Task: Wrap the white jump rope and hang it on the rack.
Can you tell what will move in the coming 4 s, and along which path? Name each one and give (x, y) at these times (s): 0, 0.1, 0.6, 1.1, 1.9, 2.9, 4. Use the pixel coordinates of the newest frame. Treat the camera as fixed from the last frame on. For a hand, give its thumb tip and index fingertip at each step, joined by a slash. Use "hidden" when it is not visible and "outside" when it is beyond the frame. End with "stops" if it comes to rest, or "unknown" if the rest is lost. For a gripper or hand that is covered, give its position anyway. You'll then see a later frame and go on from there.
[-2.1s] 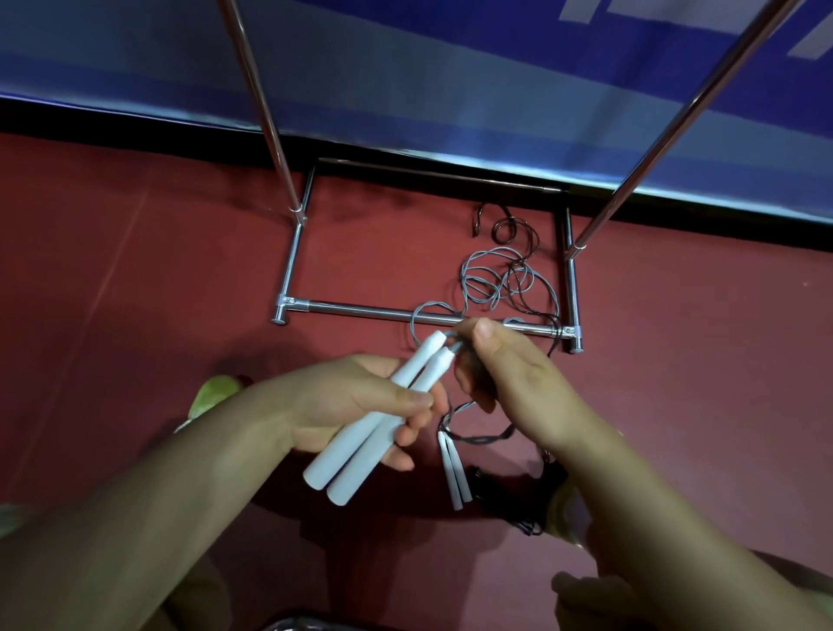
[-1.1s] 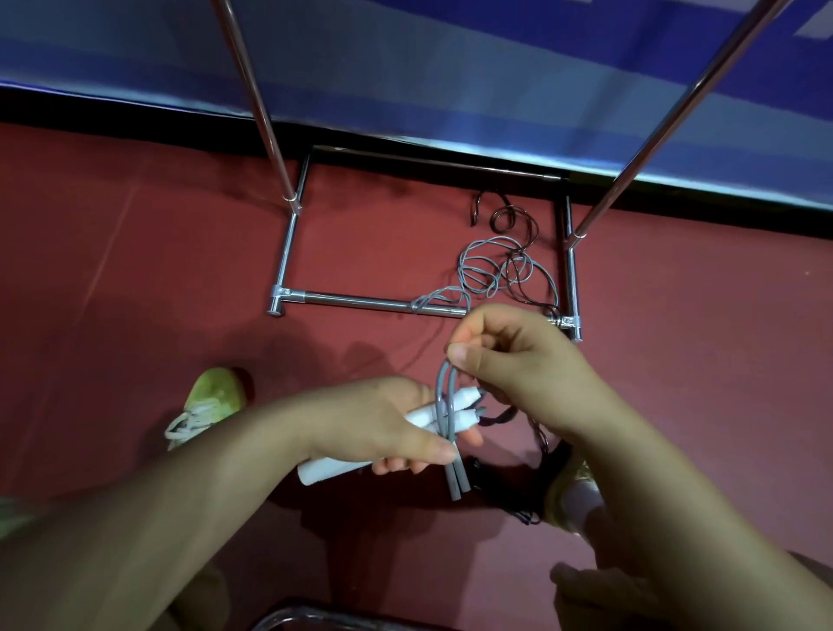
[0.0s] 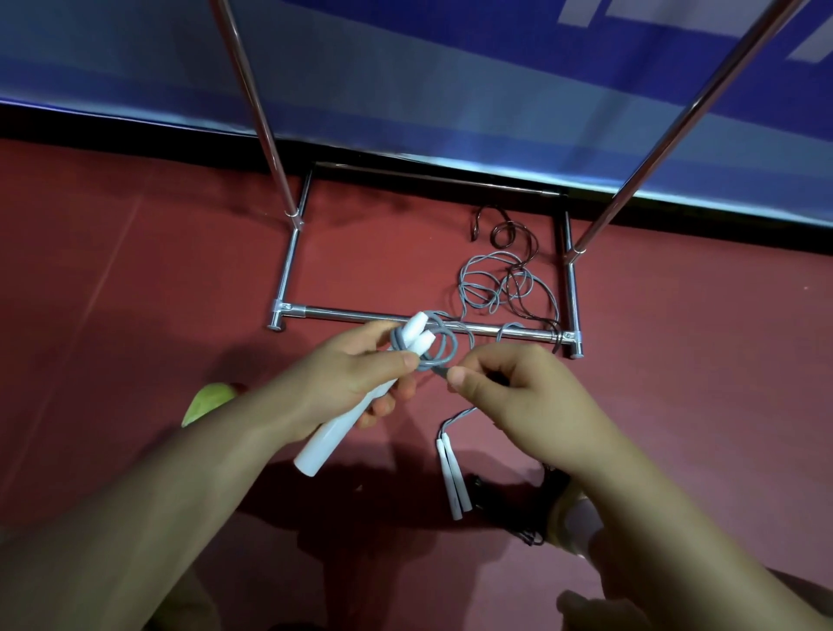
white-handled jump rope with gray cord: (388, 371) (391, 374) (407, 407) (403, 388) (380, 365) (398, 385) (413, 383)
left hand: (423, 358)/(429, 347) (426, 372)/(429, 366) (443, 389)/(449, 396) (443, 377)/(449, 350) (409, 354)/(405, 361) (425, 369)/(424, 382) (433, 401)/(387, 391)
right hand: (444, 366)/(471, 397) (453, 348)/(459, 378) (443, 365)/(458, 390) (432, 348)/(469, 410) (455, 380)/(449, 378) (436, 354)/(440, 385) (451, 350)/(440, 413)

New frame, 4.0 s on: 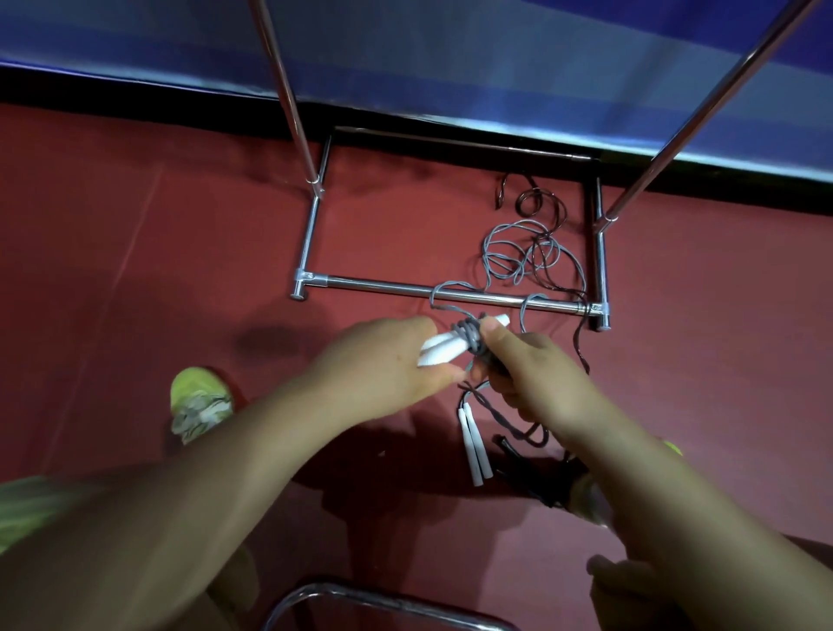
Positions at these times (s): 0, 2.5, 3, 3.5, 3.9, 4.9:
white-handled jump rope with gray cord: (445, 347) (423, 339) (456, 423) (483, 360) (457, 360) (453, 360)
left hand: (465, 367)/(419, 355) (422, 354)/(422, 362) (453, 440)/(449, 441) (498, 404)/(503, 405) (453, 375)/(456, 381) (449, 381)/(431, 385)
right hand: (485, 314)/(472, 379) (457, 348)/(460, 395) (474, 373)/(506, 390) (525, 276)/(492, 335) (477, 322)/(476, 383) (484, 324)/(447, 364)

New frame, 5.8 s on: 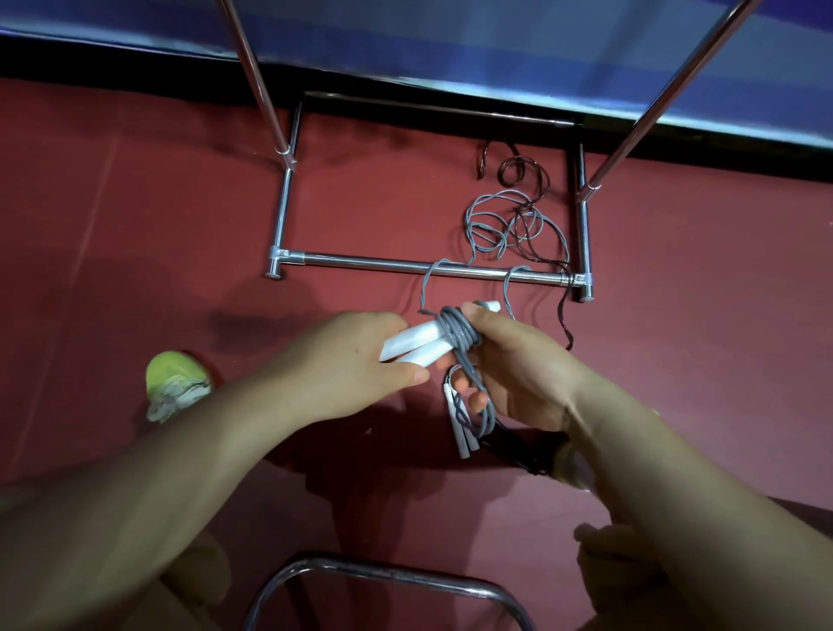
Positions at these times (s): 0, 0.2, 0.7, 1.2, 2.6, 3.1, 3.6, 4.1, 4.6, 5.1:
white-handled jump rope with gray cord: (433, 341) (429, 345) (430, 353) (433, 344) (418, 319) (470, 445) (442, 325) (428, 321) (429, 335) (450, 312)
left hand: (428, 364)/(390, 357) (429, 371)/(400, 366) (436, 380)/(433, 379) (430, 355)/(424, 369) (418, 325)/(418, 349) unknown
right hand: (457, 307)/(436, 343) (451, 309)/(436, 345) (453, 308)/(417, 344) (470, 293)/(451, 329) (442, 358)/(471, 374) (461, 407)/(464, 408) (492, 282)/(427, 319) (445, 311)/(432, 340) (441, 304)/(442, 355) (481, 290)/(451, 320)

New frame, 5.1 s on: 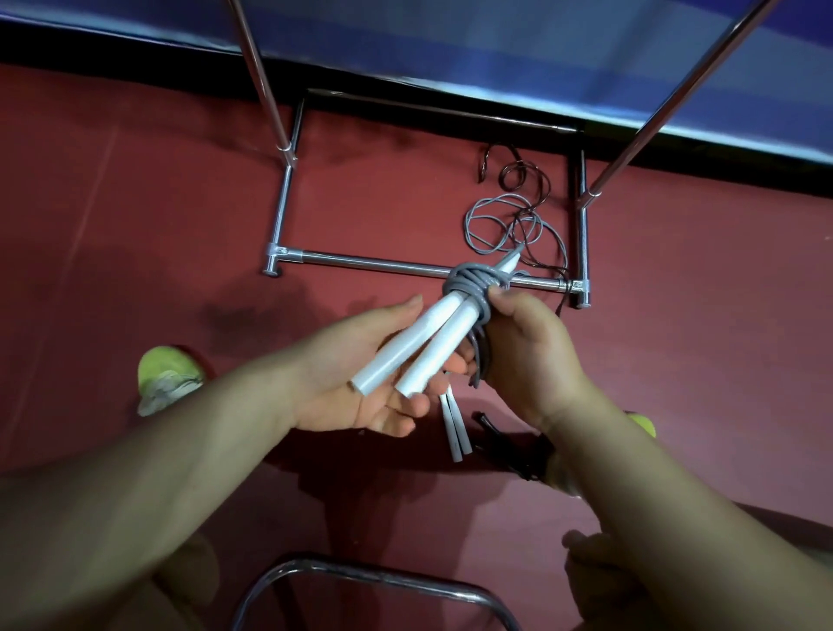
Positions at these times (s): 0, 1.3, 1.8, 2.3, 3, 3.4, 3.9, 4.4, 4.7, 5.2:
white-handled jump rope with gray cord: (449, 315) (429, 325) (440, 307) (427, 312) (431, 321) (452, 302) (454, 313) (453, 321) (463, 299) (444, 302)
left hand: (428, 300)/(469, 376) (440, 351)/(413, 349) (425, 296)/(437, 376) (414, 312)/(392, 346) (441, 354)/(403, 347) (411, 278)/(469, 358) (438, 303)/(469, 371) (441, 322)/(459, 365) (445, 283)/(467, 345) (424, 303)/(412, 339)
right hand: (481, 294)/(449, 323) (436, 303)/(436, 351) (459, 283)/(467, 342) (443, 310)/(437, 347) (448, 300)/(457, 291) (471, 272)/(467, 252) (517, 238)/(476, 259) (508, 267)/(461, 272) (525, 241)/(458, 266) (488, 285)/(454, 320)

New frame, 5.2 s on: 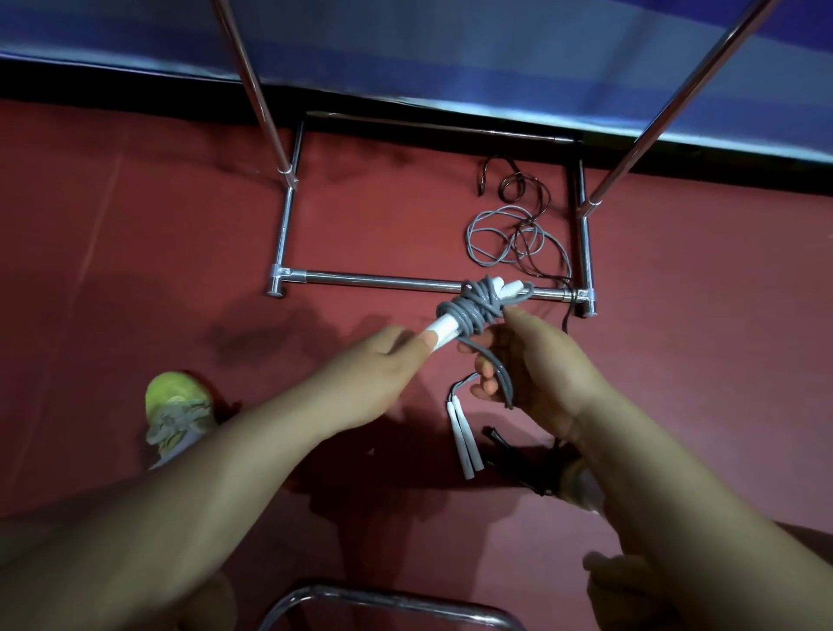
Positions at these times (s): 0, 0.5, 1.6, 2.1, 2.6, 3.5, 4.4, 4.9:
white-handled jump rope with gray cord: (452, 324) (452, 331) (446, 318) (446, 342) (460, 332) (442, 347) (452, 343) (454, 333)
left hand: (432, 327)/(421, 363) (449, 366)/(426, 348) (433, 318)/(421, 368) (444, 377)/(401, 362) (423, 300)/(483, 416) (434, 343)/(420, 391) (459, 382)/(413, 367) (424, 320)/(459, 393)
right hand: (495, 305)/(462, 341) (457, 331)/(473, 361) (461, 323)/(468, 366) (449, 329)/(448, 361) (471, 323)/(464, 355) (459, 342)/(466, 335) (463, 330)/(473, 318) (470, 310)/(456, 322)

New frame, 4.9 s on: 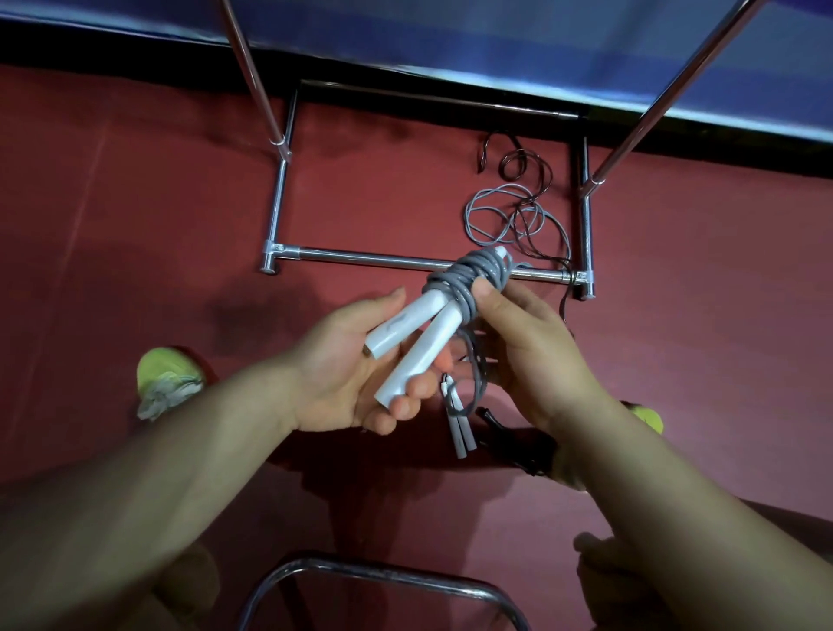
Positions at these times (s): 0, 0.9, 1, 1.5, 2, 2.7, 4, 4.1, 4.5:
white-handled jump rope with gray cord: (444, 307) (442, 322) (441, 323) (459, 324) (463, 315) (440, 312) (451, 311) (451, 307) (445, 319)
left hand: (413, 293)/(447, 369) (428, 335)/(411, 336) (424, 343)/(401, 332) (420, 291)/(467, 394) (430, 316)/(464, 378) (416, 321)/(411, 361) (420, 289)/(432, 380) (421, 287)/(427, 371) (423, 301)/(420, 371)
right hand: (462, 283)/(448, 297) (443, 307)/(424, 337) (440, 307)/(422, 340) (482, 314)/(472, 364) (479, 288)/(465, 353) (459, 308)/(443, 364) (471, 310)/(474, 352) (472, 305)/(474, 347) (464, 301)/(434, 343)

